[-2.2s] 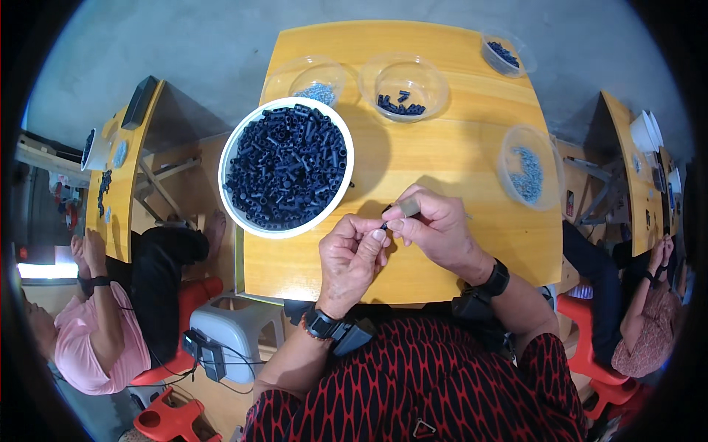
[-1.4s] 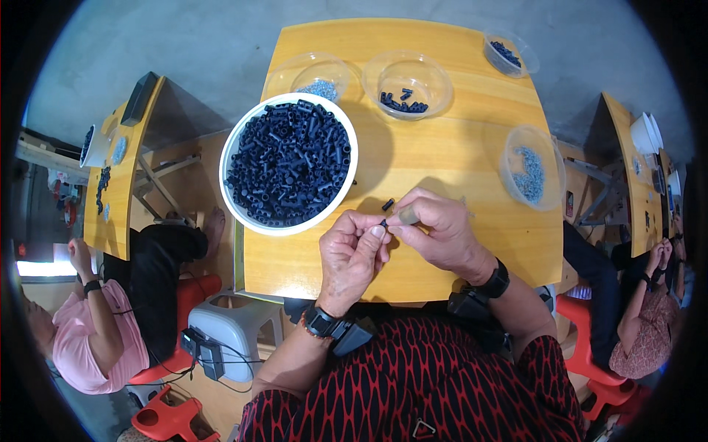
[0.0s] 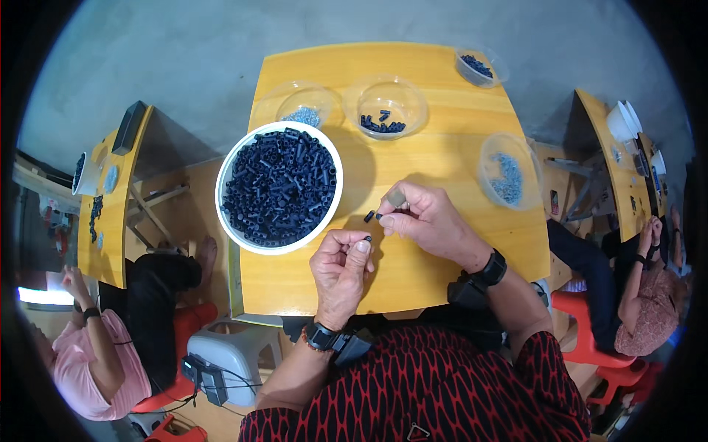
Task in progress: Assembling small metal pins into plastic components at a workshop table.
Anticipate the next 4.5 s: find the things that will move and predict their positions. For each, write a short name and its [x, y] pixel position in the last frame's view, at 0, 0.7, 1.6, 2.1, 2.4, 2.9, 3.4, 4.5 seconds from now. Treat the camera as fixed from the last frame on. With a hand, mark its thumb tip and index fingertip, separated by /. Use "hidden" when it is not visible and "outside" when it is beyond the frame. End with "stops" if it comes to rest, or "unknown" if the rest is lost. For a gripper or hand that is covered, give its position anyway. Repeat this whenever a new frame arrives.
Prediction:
small metal pin: [378, 217] [378, 226] [372, 234] hidden hidden hidden hidden hidden
left hand: [366, 240]/[364, 237] [363, 241]/[363, 238] [367, 242]/[366, 239] [371, 243]/[365, 243] [364, 241]/[364, 242] [363, 241]/[365, 241] [373, 249]/[373, 253] [358, 244]/[355, 241]
right hand: [384, 220]/[387, 216] [384, 224]/[377, 220] [381, 231]/[377, 231] [378, 242]/[379, 243] [379, 245]/[369, 226] [373, 256]/[365, 229] [378, 257]/[380, 239] [389, 279]/[385, 269]

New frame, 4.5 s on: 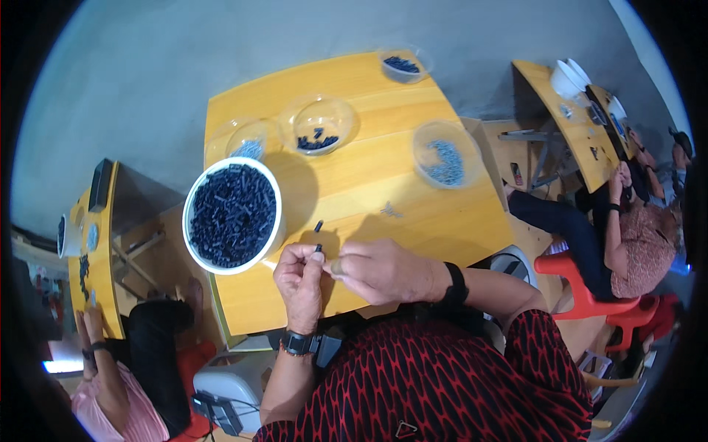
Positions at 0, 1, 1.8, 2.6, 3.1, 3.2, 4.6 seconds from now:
small black plastic tube component: [319, 249] [325, 251] [325, 255] [327, 254] [329, 253] [329, 253] [348, 257]
bunch of small metal pins: hidden hidden hidden [436, 161] [385, 204] [384, 205] [375, 213]
left hand: [316, 253]/[312, 251] [328, 256]/[321, 255] [327, 259]/[321, 259] [329, 258]/[322, 258] [330, 257]/[324, 258] [330, 257]/[325, 258] [350, 262]/[344, 258]
right hand: [346, 278]/[339, 269] [434, 175]/[428, 166] [428, 179]/[424, 172] [434, 173]/[431, 168] [385, 210]/[383, 206] [381, 215]/[379, 212] [400, 233]/[389, 227]

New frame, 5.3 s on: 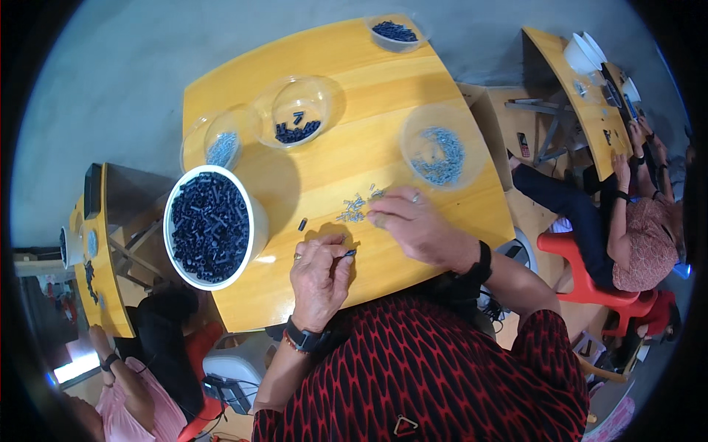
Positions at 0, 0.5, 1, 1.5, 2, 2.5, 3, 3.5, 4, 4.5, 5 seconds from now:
right hand: [392, 227]/[373, 216] [402, 227]/[383, 214] [392, 231]/[377, 221] [395, 232]/[380, 222] [382, 234]/[366, 223] [383, 225]/[363, 215] [377, 227]/[363, 218] [398, 241]/[403, 197] [397, 234]/[386, 205] [406, 221]/[390, 199] [402, 223]/[383, 207]

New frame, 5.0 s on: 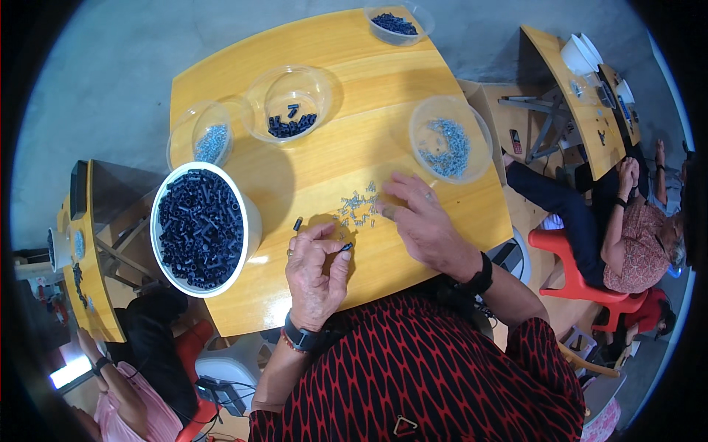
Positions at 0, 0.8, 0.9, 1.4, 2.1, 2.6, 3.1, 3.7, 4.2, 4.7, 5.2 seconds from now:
small black plastic tube component: [346, 246] [348, 246] [345, 246] [315, 262] [303, 268] hidden hidden hidden hidden hidden hidden
clear plastic bowl of metal pins: [450, 140] [450, 140] [450, 140] [434, 148] stops
left hand: [345, 253]/[339, 247] [347, 252]/[339, 247] [345, 251]/[338, 247] [320, 267]/[313, 262] [298, 275]/[301, 274] [192, 327]/[191, 328] [200, 325]/[194, 325] [281, 296]/[274, 293] [329, 261]/[324, 252] [341, 247]/[337, 242] [336, 243]/[331, 244]
right hand: [401, 221]/[383, 205] [421, 210]/[405, 192] [435, 198]/[428, 176] [428, 202]/[414, 182] [380, 229]/[371, 219] [368, 212]/[379, 212] [362, 220]/[371, 217] [365, 226]/[374, 221] [374, 231]/[386, 227] [367, 237]/[380, 235] [380, 238]/[385, 234]

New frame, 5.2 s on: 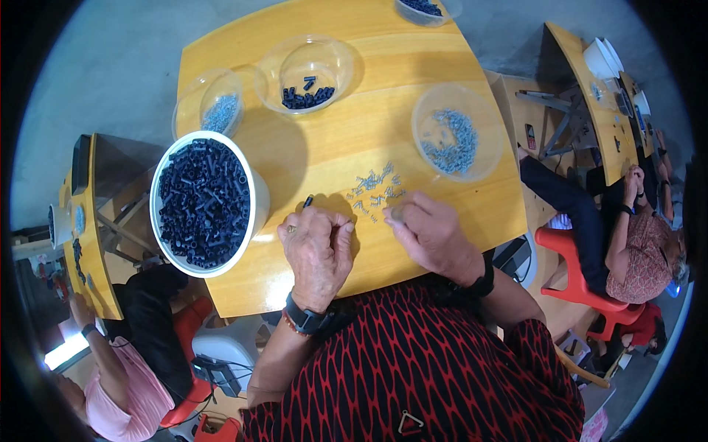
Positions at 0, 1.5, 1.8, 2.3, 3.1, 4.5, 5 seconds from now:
bunch of small metal pins: [375, 189] [371, 187] [372, 188] [371, 189] [365, 193] [363, 194] [366, 206]
left hand: [345, 226]/[341, 226] [347, 228]/[347, 215] [344, 226]/[343, 215] [350, 227]/[348, 212] [349, 227]/[347, 215] stops
right hand: [393, 223]/[399, 219] [394, 213]/[382, 199] [395, 210]/[387, 197] [392, 205]/[380, 191] [380, 197]/[388, 192] [377, 174]/[368, 161] [329, 149]/[314, 139]

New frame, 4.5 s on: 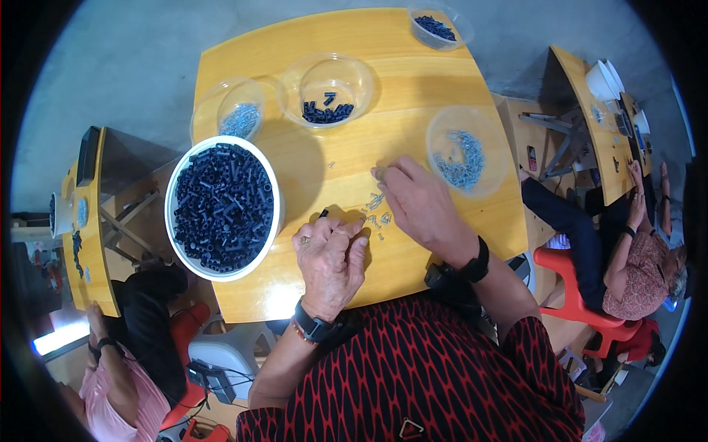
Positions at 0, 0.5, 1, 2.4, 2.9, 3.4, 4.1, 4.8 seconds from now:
right hand: [390, 191]/[383, 178] [346, 164]/[331, 153] [394, 200]/[380, 191] [406, 205]/[393, 189] [400, 209]/[384, 189] [422, 227]/[410, 206] [414, 225]/[410, 216] [414, 234]/[415, 227]

